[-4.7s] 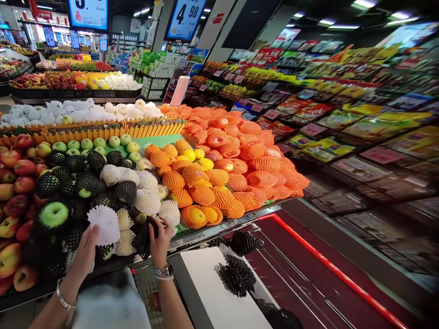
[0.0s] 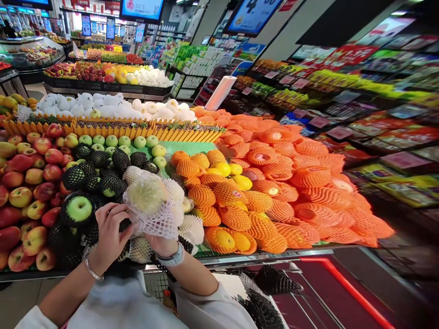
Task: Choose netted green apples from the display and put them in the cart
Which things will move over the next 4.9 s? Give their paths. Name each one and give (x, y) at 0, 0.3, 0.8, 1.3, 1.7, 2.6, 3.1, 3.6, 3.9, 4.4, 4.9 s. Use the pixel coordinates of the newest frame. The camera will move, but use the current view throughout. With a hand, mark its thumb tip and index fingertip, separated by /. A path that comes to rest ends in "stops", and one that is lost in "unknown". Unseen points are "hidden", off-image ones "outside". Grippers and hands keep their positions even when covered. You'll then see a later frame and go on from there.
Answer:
white foam net sleeve: (154, 215) (154, 216) (154, 217) (146, 214) (144, 213) (117, 206) (124, 206) (122, 213) (106, 202) (118, 205) (117, 203)
pale green apple with white netting: (147, 195) (145, 196) (144, 196) (139, 196) (136, 196) (117, 202) (125, 204) (121, 211) (105, 202) (118, 205) (117, 203)
left hand: (130, 220)/(130, 218) (130, 218)/(131, 215) (130, 223)/(134, 225) (121, 211)/(122, 213) (128, 224)/(123, 224) (99, 204)/(98, 202) (98, 210)/(88, 208) (99, 215)/(105, 194) (85, 206)/(92, 191) (116, 219)/(77, 190) (110, 213)/(97, 195)

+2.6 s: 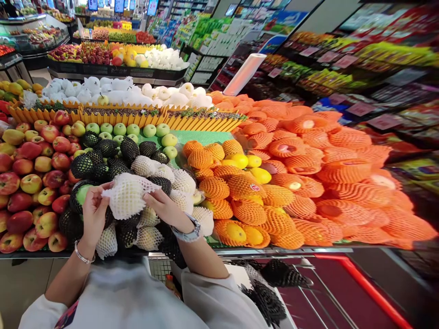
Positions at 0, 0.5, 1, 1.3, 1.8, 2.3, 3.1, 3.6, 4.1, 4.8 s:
white foam net sleeve: (128, 196) (136, 196) (134, 203) (117, 191) (131, 195) (129, 193) (147, 192) (162, 206) (162, 217) (219, 162)
pale green apple with white netting: (128, 192) (136, 194) (133, 201) (116, 191) (131, 195) (129, 193) (147, 192) (162, 206) (162, 217) (219, 162)
green apple in black net: hidden hidden hidden hidden hidden hidden hidden (211, 238) (211, 238) (194, 242)
left hand: (109, 193)/(107, 191) (108, 199)/(97, 197) (110, 204)/(115, 183) (94, 195)/(101, 180) (127, 208)/(86, 179) (120, 202)/(106, 184) (114, 201)/(113, 176) (139, 220)/(145, 201) (141, 224)/(146, 206) (169, 242)/(175, 235)
right hand: (141, 198)/(125, 193) (142, 220)/(132, 180) (138, 211)/(128, 202) (138, 198)/(132, 188) (132, 213)/(124, 193) (130, 207)/(136, 185) (136, 215)/(148, 174) (153, 242)/(143, 183) (139, 228)/(128, 196) (246, 169)/(226, 152)

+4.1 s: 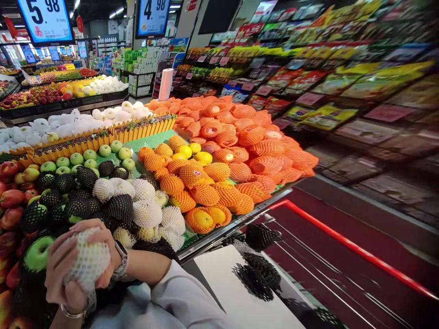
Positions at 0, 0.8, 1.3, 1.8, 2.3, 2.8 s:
white foam net sleeve: (89, 259) (151, 172) (131, 171) (130, 176) (129, 178) (112, 186)
pale green apple with white netting: (89, 259) (151, 172) (131, 171) (130, 176) (129, 178) (112, 186)
green apple in black net: (156, 249) (160, 256) (161, 259) (114, 239) (91, 235) (79, 250)
left hand: (73, 276)/(79, 250) (150, 264)/(154, 252) (137, 267)/(149, 255) (97, 252)/(98, 237) (81, 248)/(74, 232) (74, 255)/(63, 239)
right hand: (82, 276)/(74, 240) (171, 172)/(157, 160) (129, 158)/(131, 161) (128, 158)/(130, 157) (127, 169)/(125, 163) (104, 229)/(99, 229)

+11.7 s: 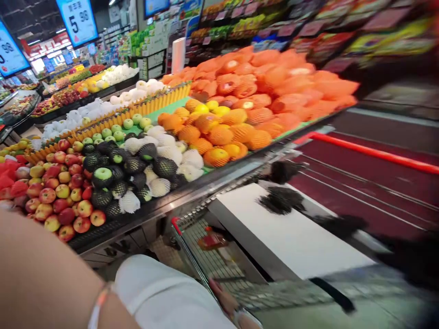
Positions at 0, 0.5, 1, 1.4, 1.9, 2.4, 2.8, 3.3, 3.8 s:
shopping cart with red handle: hidden (283, 243) (235, 278) (175, 297) (124, 313) outside (118, 324) stops
black foam net sleeve: hidden hidden hidden hidden hidden outside outside (271, 207) (221, 168)

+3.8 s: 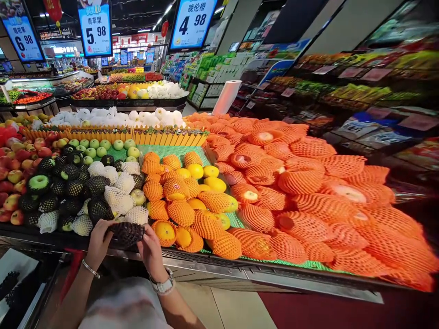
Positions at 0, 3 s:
black foam net sleeve: (127, 234) (115, 230)
left hand: (109, 228)/(116, 223) (120, 231)/(125, 222)
right hand: (143, 234)/(139, 231) (135, 216)/(131, 196)

